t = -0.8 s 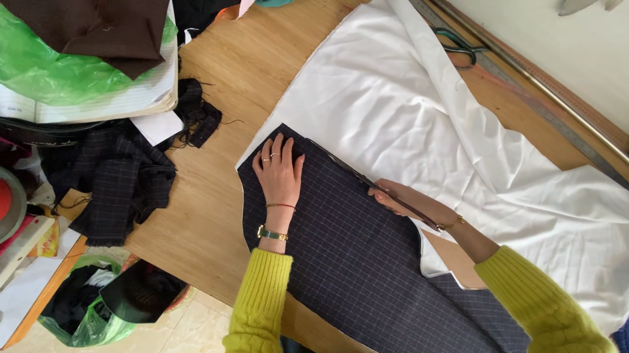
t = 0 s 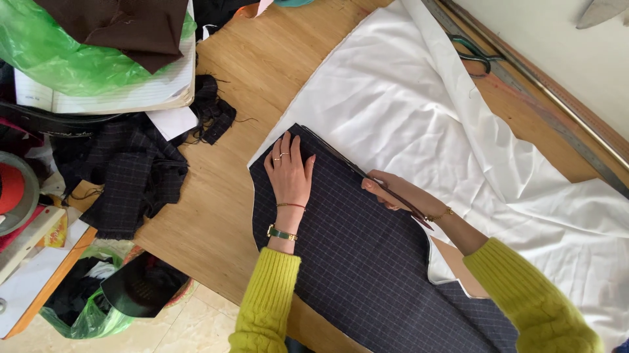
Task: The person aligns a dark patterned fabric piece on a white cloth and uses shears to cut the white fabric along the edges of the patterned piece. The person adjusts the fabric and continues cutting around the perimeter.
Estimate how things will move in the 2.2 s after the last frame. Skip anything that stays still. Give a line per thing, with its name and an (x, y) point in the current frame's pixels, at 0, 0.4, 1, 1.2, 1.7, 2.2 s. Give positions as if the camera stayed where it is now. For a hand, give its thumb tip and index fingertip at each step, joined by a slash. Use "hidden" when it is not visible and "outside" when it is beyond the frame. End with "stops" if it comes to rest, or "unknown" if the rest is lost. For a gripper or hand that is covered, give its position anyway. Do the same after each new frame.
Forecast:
large tailor's shears: (369, 177) (356, 169) (348, 164) (356, 155) (475, 258) (470, 303)
large white cloth: (457, 157) (457, 157) (457, 157) (467, 161) (491, 182) (491, 182)
left hand: (315, 155)/(298, 138) (314, 155)/(297, 138) (314, 155)/(297, 138) (315, 155)/(298, 139) (319, 164)/(305, 147) (367, 323)/(366, 282)
right hand: (363, 181)/(362, 187) (353, 172)/(358, 180) (342, 166)/(350, 177) (355, 161)/(352, 169) (487, 268)/(464, 260) (451, 319)/(477, 316)

